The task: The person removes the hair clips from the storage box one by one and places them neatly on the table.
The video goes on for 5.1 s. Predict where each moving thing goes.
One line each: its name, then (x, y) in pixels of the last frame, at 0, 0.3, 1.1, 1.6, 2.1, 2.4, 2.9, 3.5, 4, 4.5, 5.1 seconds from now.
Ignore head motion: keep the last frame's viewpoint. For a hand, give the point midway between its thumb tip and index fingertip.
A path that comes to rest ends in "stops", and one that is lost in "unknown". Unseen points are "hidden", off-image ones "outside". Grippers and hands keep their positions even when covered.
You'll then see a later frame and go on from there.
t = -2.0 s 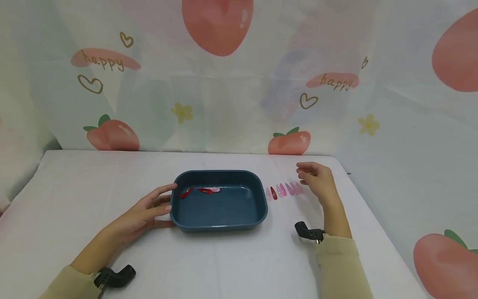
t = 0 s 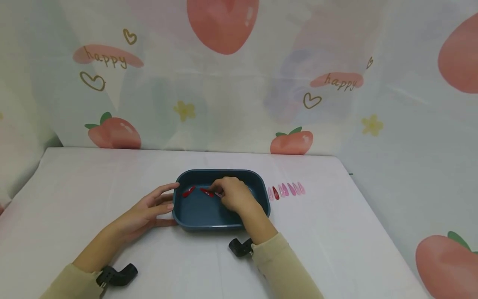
pink hair clip: (218, 194) (220, 190) (234, 173) (242, 166) (263, 170) (274, 167) (292, 167) (297, 169) (306, 174) (310, 182) (307, 188)
right hand: (226, 193) (226, 189) (241, 170) (249, 162) (270, 164) (282, 162) (299, 160) (305, 163) (313, 168) (316, 178) (316, 182)

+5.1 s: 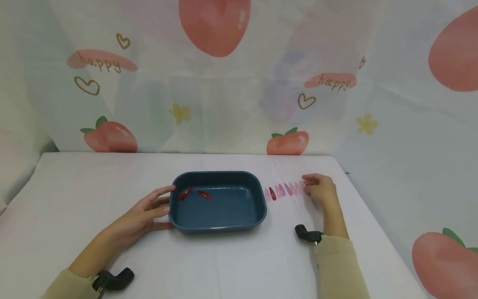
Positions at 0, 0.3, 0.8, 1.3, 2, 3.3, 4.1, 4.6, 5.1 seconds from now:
red hair clip: (204, 194) (204, 194) (204, 194) (204, 194) (204, 194) (203, 195) (203, 203) (196, 195) (201, 182)
right hand: (312, 182) (313, 181) (299, 166) (276, 165) (236, 158) (210, 195) (213, 201) (205, 194) (208, 177)

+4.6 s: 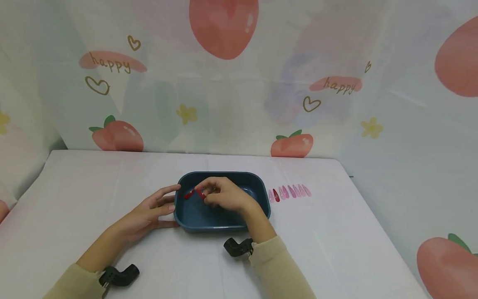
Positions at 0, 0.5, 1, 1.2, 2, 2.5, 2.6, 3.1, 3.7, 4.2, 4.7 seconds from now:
red hair clip: (201, 194) (206, 181) (224, 182) (236, 183) (277, 170) (291, 169) (294, 170) (307, 176) (313, 188) stops
right hand: (210, 194) (213, 177) (230, 178) (241, 179) (283, 165) (297, 163) (299, 164) (314, 171) (319, 182) (318, 175) (283, 162)

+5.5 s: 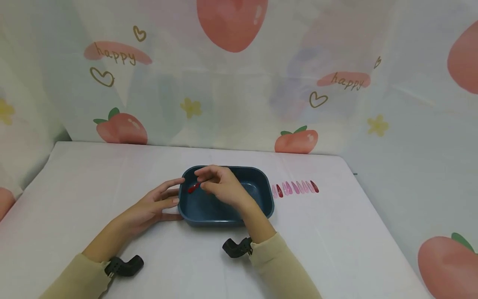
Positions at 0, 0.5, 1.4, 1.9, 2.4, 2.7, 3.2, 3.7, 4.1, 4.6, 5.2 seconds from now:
red hair clip: (194, 188) (191, 189) (205, 187) (217, 179) (250, 182) (262, 176) (273, 172) (286, 168) (295, 168) (305, 168) (317, 174)
right hand: (208, 179) (199, 191) (210, 187) (224, 174) (257, 176) (269, 170) (280, 167) (293, 163) (302, 161) (311, 162) (325, 168)

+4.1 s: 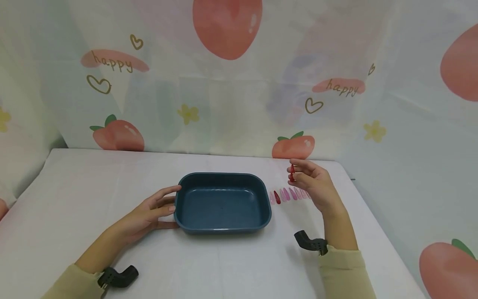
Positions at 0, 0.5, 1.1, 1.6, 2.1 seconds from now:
red hair clip: (292, 173) (302, 173) (314, 179) (320, 190) (317, 193)
right hand: (299, 167) (308, 167) (322, 173) (327, 184) (326, 186)

